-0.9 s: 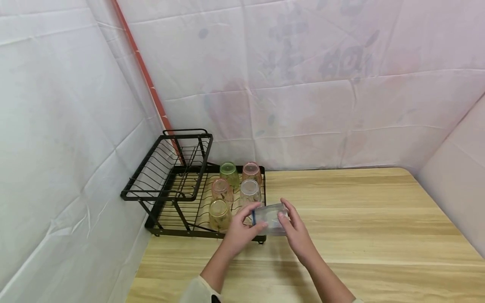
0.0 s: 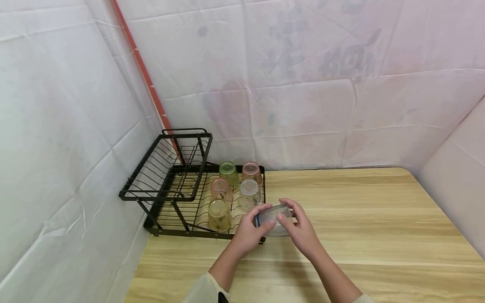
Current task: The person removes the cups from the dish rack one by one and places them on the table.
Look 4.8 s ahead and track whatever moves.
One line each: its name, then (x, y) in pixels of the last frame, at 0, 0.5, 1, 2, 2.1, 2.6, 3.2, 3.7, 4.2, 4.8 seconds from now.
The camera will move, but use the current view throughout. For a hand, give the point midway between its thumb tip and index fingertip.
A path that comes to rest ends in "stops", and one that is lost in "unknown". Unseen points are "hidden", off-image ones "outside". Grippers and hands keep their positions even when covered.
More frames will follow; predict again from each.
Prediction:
blue-gray glass cup: (275, 220) (277, 220) (287, 221) (323, 219) (326, 217) (344, 214) (374, 212) (390, 211) (397, 212) (396, 211)
left hand: (282, 215) (281, 211) (279, 214) (238, 208) (238, 208) (236, 210) (235, 212) (236, 212) stops
right hand: (287, 209) (286, 213) (293, 220) (324, 219) (327, 219) (347, 215) (381, 206) (401, 200) (410, 198) (411, 198)

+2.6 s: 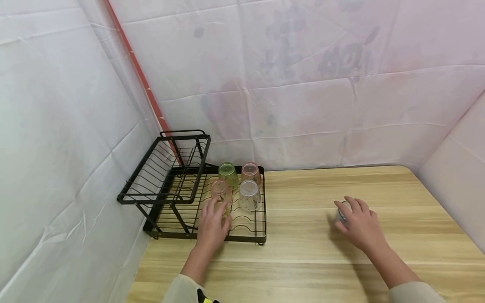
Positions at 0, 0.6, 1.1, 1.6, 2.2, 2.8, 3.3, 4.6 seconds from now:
blue-gray glass cup: (345, 214) (373, 210) (389, 209) (395, 211) (395, 210) (397, 209) (408, 210) (408, 210)
yellow glass cup: (222, 215) (222, 215) (222, 214) (222, 214) (224, 212) (225, 211) (225, 211) (235, 216)
right hand: (347, 214) (381, 205) (402, 199) (411, 196) (411, 196) (411, 196) (409, 193) (299, 212)

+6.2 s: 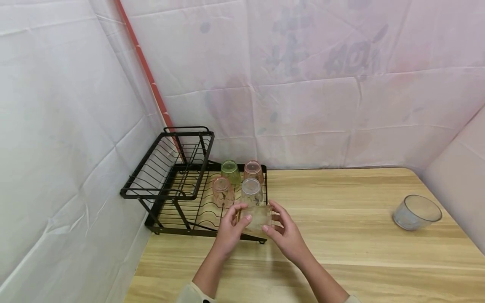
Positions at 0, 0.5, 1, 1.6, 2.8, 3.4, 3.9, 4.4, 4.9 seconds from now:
yellow glass cup: (255, 218) (257, 218) (260, 219) (267, 221) (289, 236) (309, 231) (331, 223) (357, 214) (381, 213)
clear glass cup: (252, 191) (252, 191) (252, 191) (252, 191) (253, 191) (249, 206) (245, 212) stops
left hand: (257, 213) (259, 214) (268, 215) (274, 212) (266, 190) (260, 202) (257, 212) stops
right hand: (274, 215) (272, 215) (270, 220) (269, 219) (283, 240) (305, 234) (332, 225) (359, 214) (382, 208)

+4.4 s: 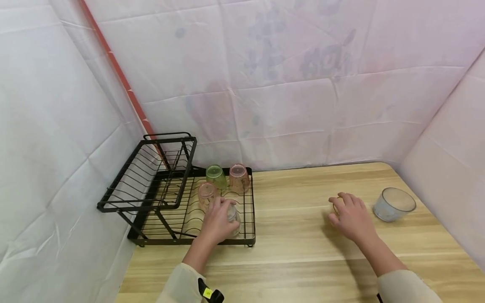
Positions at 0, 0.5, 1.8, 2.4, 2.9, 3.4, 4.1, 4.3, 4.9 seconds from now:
yellow glass cup: (339, 210) (362, 207) (365, 208) (369, 209) stops
clear glass cup: (232, 216) (232, 217) (232, 217) (231, 217) (230, 218) (229, 218) (241, 220) (247, 222) (252, 228)
left hand: (243, 215) (242, 215) (243, 215) (243, 214) (236, 212) (232, 211) (239, 214) (243, 216) (248, 223)
right hand: (342, 209) (363, 202) (367, 200) (350, 196) (322, 204) (299, 213) (276, 220) (274, 221) (272, 223)

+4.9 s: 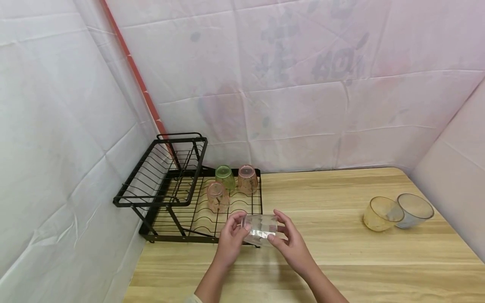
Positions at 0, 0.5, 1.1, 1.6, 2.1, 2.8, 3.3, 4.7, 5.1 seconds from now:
clear glass cup: (260, 228) (263, 229) (271, 234) (271, 236) (275, 238) (282, 245) (289, 241) (340, 215) (346, 213)
pink glass cup: (218, 197) (218, 197) (218, 197) (218, 197) (218, 197) (218, 194) (218, 197) (227, 213) (227, 213)
left hand: (256, 223) (260, 225) (274, 227) (277, 228) (248, 204) (232, 189) (231, 192) (237, 210) (238, 210)
right hand: (279, 224) (282, 225) (273, 236) (268, 235) (273, 241) (279, 248) (287, 245) (342, 214) (349, 209)

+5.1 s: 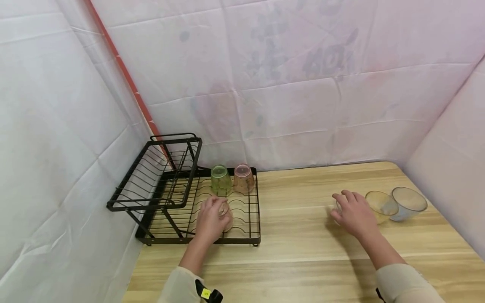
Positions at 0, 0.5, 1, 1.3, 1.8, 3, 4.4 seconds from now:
pink glass cup: (224, 213) (224, 213) (225, 212) (228, 213) (236, 213) (263, 224) (270, 223)
left hand: (235, 210) (236, 209) (232, 207) (231, 206) (234, 208) (259, 223) (272, 223)
right hand: (345, 205) (346, 204) (342, 202) (334, 202) (299, 210) (278, 214) (282, 215)

